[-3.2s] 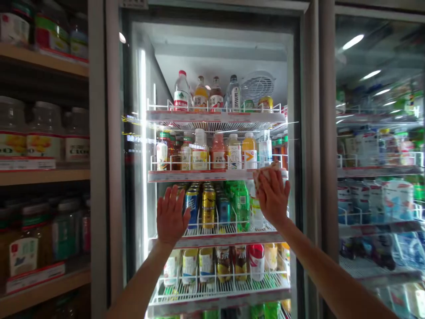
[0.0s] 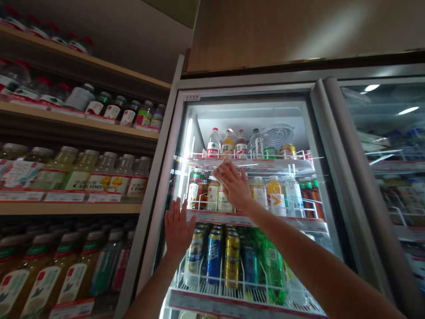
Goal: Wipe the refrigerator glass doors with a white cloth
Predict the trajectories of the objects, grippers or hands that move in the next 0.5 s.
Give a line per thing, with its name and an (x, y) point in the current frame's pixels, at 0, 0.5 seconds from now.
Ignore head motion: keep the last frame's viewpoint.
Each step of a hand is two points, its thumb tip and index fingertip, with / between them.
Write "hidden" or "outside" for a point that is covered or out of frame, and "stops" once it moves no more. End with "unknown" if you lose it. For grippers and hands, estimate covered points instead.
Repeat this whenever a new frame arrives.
white cloth: (224, 170) (264, 173)
right hand: (225, 186)/(215, 173) (273, 184)/(266, 171)

